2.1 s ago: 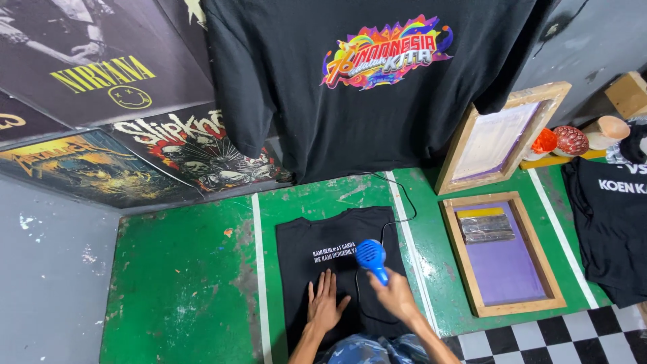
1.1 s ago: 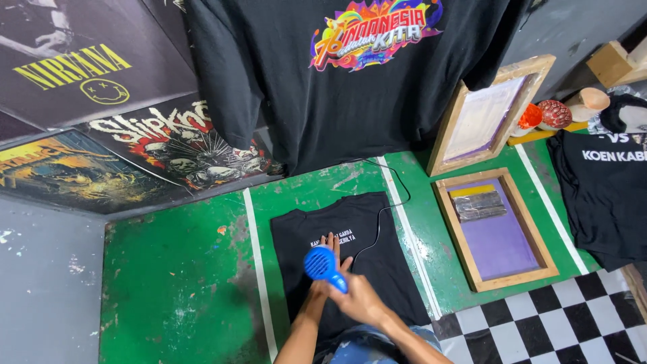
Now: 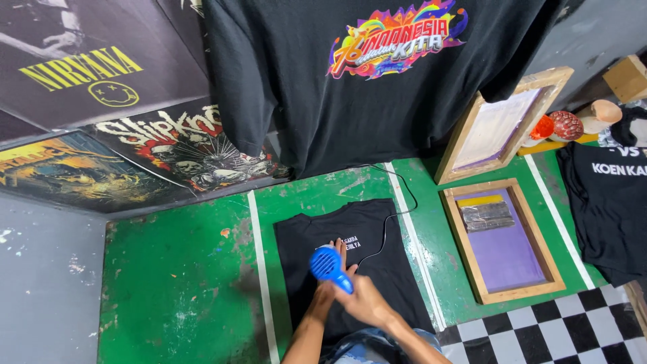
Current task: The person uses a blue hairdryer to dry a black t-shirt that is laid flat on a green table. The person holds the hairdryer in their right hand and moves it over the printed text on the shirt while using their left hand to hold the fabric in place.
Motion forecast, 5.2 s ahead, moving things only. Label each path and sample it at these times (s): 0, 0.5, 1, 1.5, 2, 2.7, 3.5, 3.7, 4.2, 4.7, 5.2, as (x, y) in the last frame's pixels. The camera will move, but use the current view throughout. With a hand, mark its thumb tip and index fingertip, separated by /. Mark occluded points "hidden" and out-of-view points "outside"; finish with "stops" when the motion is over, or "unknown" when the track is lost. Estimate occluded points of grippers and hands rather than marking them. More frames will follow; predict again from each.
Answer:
blue hairdryer: (329, 267) (414, 239) (310, 283) (378, 245) (361, 252) (350, 251) (322, 279) (318, 281) (407, 238) (317, 286) (396, 235)
left hand: (354, 267)/(346, 248) (346, 294)/(334, 270) (352, 263)/(341, 240) (350, 280)/(338, 256) (347, 281)/(337, 265) (347, 275)/(340, 265) (352, 266)/(344, 252) (355, 260)/(342, 238) (356, 290)/(343, 267) (360, 263)/(349, 241) (359, 289)/(349, 267)
right hand: (335, 288)/(342, 294) (405, 254)/(416, 269) (316, 302)/(332, 309) (375, 264)/(375, 269) (360, 272)/(363, 278) (353, 272)/(357, 277) (326, 296)/(336, 304) (323, 300)/(336, 306) (398, 254)/(410, 268) (324, 305)/(338, 311) (388, 252)/(394, 263)

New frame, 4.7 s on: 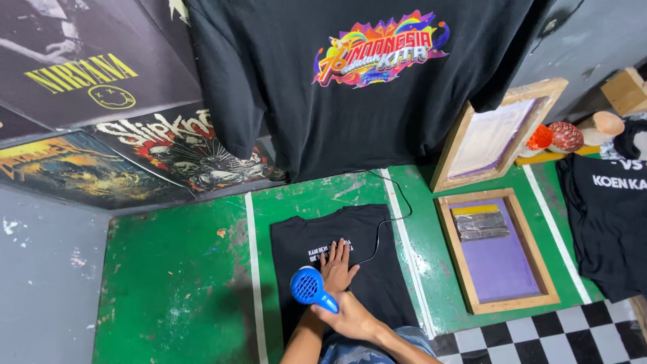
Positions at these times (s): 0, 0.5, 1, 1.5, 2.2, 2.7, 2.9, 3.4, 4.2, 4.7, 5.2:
blue hairdryer: (310, 288) (392, 241) (336, 271) (372, 250) (340, 266) (400, 243) (421, 242) (328, 275) (420, 246) (327, 273) (366, 253)
left hand: (357, 268)/(347, 245) (355, 294)/(346, 271) (357, 276)/(355, 264) (356, 283)/(348, 260) (366, 268)/(364, 258) (359, 291)/(350, 267) (356, 300)/(347, 276) (368, 266)/(358, 243) (355, 302)/(346, 279) (359, 276)/(352, 253) (356, 275)/(347, 257)
right hand: (316, 307)/(330, 314) (384, 258)/(389, 269) (340, 292)/(345, 296) (367, 268)/(368, 272) (342, 286)/(345, 291) (392, 259)/(394, 270) (411, 255)/(419, 273) (330, 297)/(331, 298) (410, 259)/(415, 274) (331, 295)/(334, 298) (360, 273)/(362, 278)

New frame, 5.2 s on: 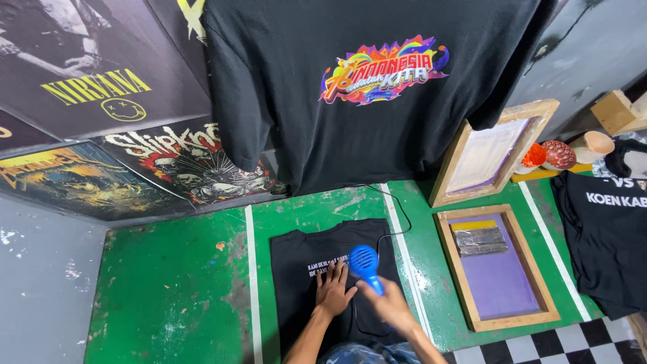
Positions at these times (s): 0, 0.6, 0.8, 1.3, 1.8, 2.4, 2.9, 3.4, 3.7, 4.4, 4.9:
blue hairdryer: (365, 265) (391, 260) (339, 274) (323, 280) (402, 260) (302, 293) (366, 255) (367, 252) (296, 281) (391, 250) (299, 292)
left hand: (354, 289)/(345, 270) (348, 307)/(337, 283) (352, 292)/(341, 272) (351, 289)/(342, 269) (343, 339)/(334, 316) (342, 275)/(333, 252) (338, 295)/(328, 273) (337, 298)/(327, 275) (333, 284)/(329, 276) (331, 304)/(321, 282) (335, 271)/(324, 250)
right hand: (360, 285)/(361, 291) (383, 276)/(388, 286) (338, 295)/(340, 300) (323, 303)/(326, 308) (377, 300)/(381, 306) (306, 315)/(316, 321) (360, 272)/(368, 284) (360, 270)/(366, 278) (302, 300)/(303, 298) (382, 264)/(391, 277) (304, 310)/(306, 313)

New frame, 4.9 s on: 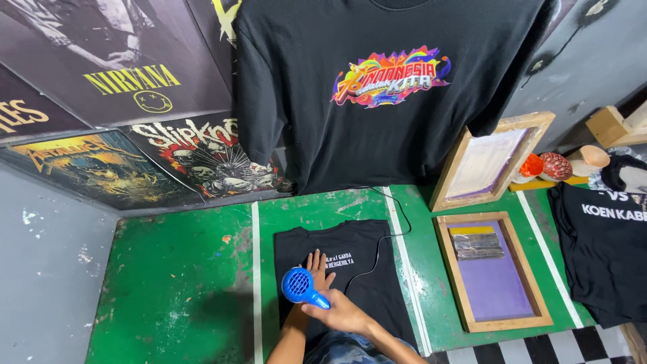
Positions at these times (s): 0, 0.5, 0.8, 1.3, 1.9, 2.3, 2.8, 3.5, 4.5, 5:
blue hairdryer: (301, 287) (392, 254) (359, 261) (320, 278) (362, 250) (291, 291) (375, 261) (296, 273) (316, 270) (362, 263)
left hand: (336, 273)/(326, 251) (334, 309)/(323, 285) (339, 301)/(326, 280) (336, 278)/(325, 259) (337, 300)/(326, 278) (338, 284)/(330, 260) (331, 314)/(324, 289) (333, 284)/(331, 275) (339, 284)/(338, 266) (343, 302)/(333, 278)
right hand: (305, 306)/(307, 309) (383, 266)/(391, 278) (353, 279)/(356, 285) (319, 297)/(315, 297) (355, 267)/(360, 275) (295, 312)/(307, 316) (367, 276)/(371, 285) (298, 292)/(303, 295) (316, 288)/(319, 293) (355, 278)/(359, 287)

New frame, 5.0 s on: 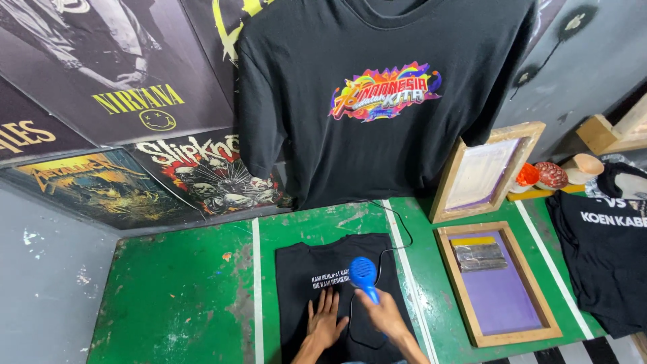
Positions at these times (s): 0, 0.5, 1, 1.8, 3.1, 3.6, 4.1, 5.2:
blue hairdryer: (364, 276) (360, 285) (318, 294) (353, 288) (326, 299) (382, 280) (370, 284) (384, 283)
left hand: (346, 317)/(336, 293) (350, 314)/(340, 291) (353, 300)/(345, 274) (353, 308)/(341, 284) (360, 310)/(350, 289) (356, 318)/(347, 294) (362, 321)/(355, 299) (364, 324)/(354, 299)
right hand: (357, 291)/(362, 301) (356, 300)/(360, 310) (318, 310)/(325, 318) (350, 307)/(354, 316) (326, 318)/(333, 328) (375, 294)/(382, 307) (365, 301)/(371, 312) (375, 298)/(380, 310)

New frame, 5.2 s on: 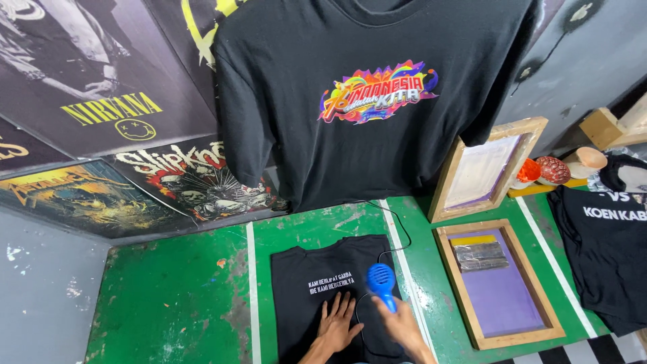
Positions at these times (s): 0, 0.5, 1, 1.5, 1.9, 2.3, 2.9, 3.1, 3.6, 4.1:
blue hairdryer: (382, 283) (305, 305) (405, 284) (335, 294) (341, 288) (408, 282) (316, 303) (334, 289) (399, 284) (311, 308)
left hand: (363, 323)/(353, 298) (371, 293)/(360, 270) (361, 331)/(351, 305) (369, 305)/(359, 284) (369, 299)/(357, 275) (352, 333)/(344, 306) (361, 293)/(349, 268) (358, 301)/(349, 284) (349, 333)/(338, 306) (360, 292)/(348, 268)
right hand: (374, 299)/(378, 310) (314, 328)/(319, 333) (396, 296)/(405, 313) (332, 314)/(335, 322) (339, 309)/(339, 313) (400, 296)/(409, 313) (316, 321)/(330, 332) (333, 308)/(336, 316) (390, 297)/(400, 312) (311, 329)/(322, 338)

